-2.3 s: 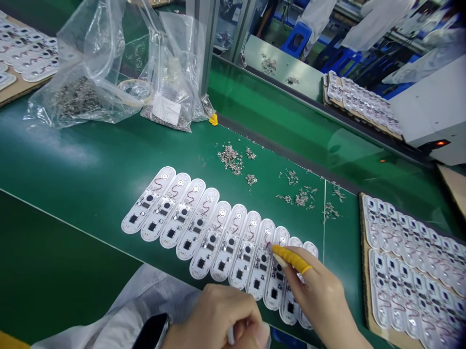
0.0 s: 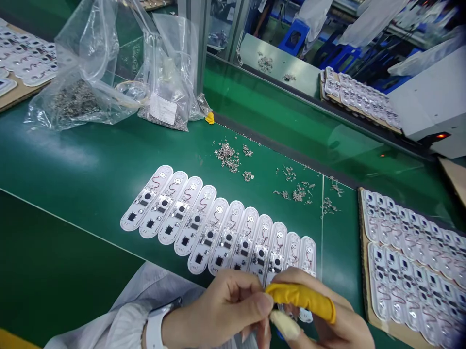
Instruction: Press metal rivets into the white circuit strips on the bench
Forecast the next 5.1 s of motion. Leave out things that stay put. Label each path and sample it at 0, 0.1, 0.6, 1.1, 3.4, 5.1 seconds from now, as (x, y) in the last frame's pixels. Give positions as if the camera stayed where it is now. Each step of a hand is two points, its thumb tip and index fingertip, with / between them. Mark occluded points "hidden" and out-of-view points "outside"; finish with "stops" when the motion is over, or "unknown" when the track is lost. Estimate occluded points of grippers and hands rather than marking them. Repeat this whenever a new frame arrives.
small metal rivet: (268, 303) (273, 320) (281, 253) (281, 255) hidden hidden
left hand: (272, 294)/(256, 322) (285, 317)/(257, 333) (280, 318)/(286, 306) (272, 298)/(280, 288) (283, 293)/(276, 285) (314, 325)/outside
right hand: (273, 307)/(270, 302) (271, 321)/(272, 317) (295, 257)/(285, 254) (293, 267)/(289, 288) (266, 147)/(256, 139) unknown

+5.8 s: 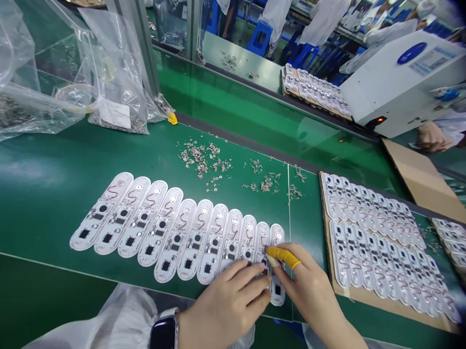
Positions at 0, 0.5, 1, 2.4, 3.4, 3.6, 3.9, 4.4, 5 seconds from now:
pair of white circuit strips: (239, 248) (239, 248) (239, 248) (239, 248) (239, 248) (239, 248) (239, 256) (240, 288) (285, 188)
pair of white circuit strips: (270, 262) (270, 262) (270, 262) (270, 262) (270, 262) (270, 262) (269, 269) (270, 297) (316, 202)
small metal rivet: hidden hidden (226, 176) (280, 308) (283, 254) hidden hidden hidden hidden
left hand: (265, 297)/(270, 291) (267, 298)/(268, 291) (265, 299)/(268, 291) (283, 313)/(272, 348) (279, 313)/(286, 300) (253, 313)/(266, 299) (238, 305)/(250, 280) (236, 334)/(252, 323) (260, 218)/(274, 219)
right hand: (277, 256)/(271, 257) (268, 248)/(264, 246) (230, 176)/(229, 178) unknown

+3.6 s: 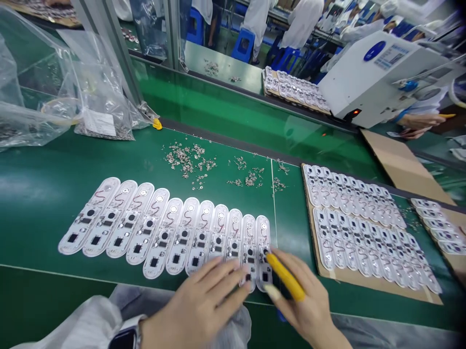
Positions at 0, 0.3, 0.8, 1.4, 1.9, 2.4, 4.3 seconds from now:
pair of white circuit strips: (156, 233) (156, 233) (156, 233) (156, 233) (156, 233) (156, 233) (163, 161)
pair of white circuit strips: (191, 237) (191, 237) (191, 237) (191, 237) (191, 239) (190, 243) (213, 93)
pair of white circuit strips: (226, 242) (225, 246) (222, 271) (236, 182) (226, 112) (162, 94) (162, 94)
pair of white circuit strips: (256, 252) (255, 257) (256, 283) (281, 187) (246, 112) (135, 74) (135, 74)
left hand: (237, 296)/(250, 283) (225, 292)/(235, 268) (223, 318)/(239, 307) (233, 205)/(248, 206) (232, 125)/(239, 118) (183, 252)/(186, 236) (145, 211)/(161, 192)
right hand: (266, 281)/(267, 253) (242, 308)/(242, 271) (263, 323)/(243, 301) (295, 214)/(270, 202) (244, 126)/(242, 115) (209, 273)/(204, 240) (219, 113)/(216, 99)

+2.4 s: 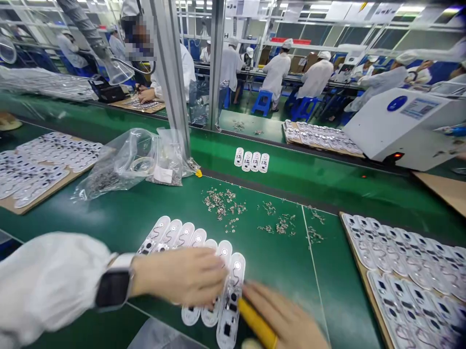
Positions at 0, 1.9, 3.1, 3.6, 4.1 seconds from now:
white circuit strip: (154, 236) (154, 236) (149, 247) (145, 279) (206, 197)
pair of white circuit strips: (178, 236) (178, 236) (174, 251) (171, 282) (239, 228)
pair of white circuit strips: (202, 243) (214, 214) (222, 153) stops
pair of white circuit strips: (226, 291) (245, 152) (206, 146) stops
left hand: (223, 299)/(223, 282) (196, 252)/(210, 238) (134, 285)/(145, 252) (113, 313)/(142, 299) (184, 209)/(207, 204)
right hand: (248, 331)/(240, 291) (248, 164)/(246, 153) (151, 325)/(156, 283) (157, 324)/(148, 305) (249, 254)/(231, 230)

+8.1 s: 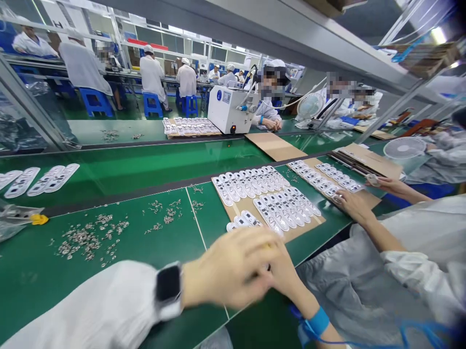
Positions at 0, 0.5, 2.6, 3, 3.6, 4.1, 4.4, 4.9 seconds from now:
bunch of white circuit strips: (259, 241) (268, 266) hidden (262, 241) (255, 232) (256, 229) (258, 230) (259, 233)
left hand: (263, 280)/(269, 247) (275, 285)/(270, 248) unknown

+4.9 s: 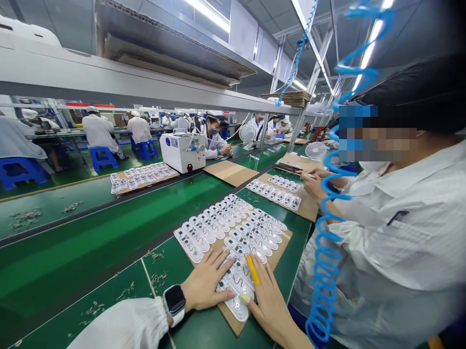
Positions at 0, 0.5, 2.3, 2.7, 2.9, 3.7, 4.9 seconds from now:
cardboard tray of circuit strips: (232, 239) (232, 239) (234, 244) (233, 244) (235, 244) (228, 243) outside
left hand: (237, 298)/(235, 259) (238, 301)/(238, 259) (202, 219)/(198, 219) (202, 222)/(198, 223) (202, 223)/(199, 226) (190, 222)/(188, 232) unknown
right hand: (241, 291)/(249, 258) (262, 240)/(268, 223) unknown

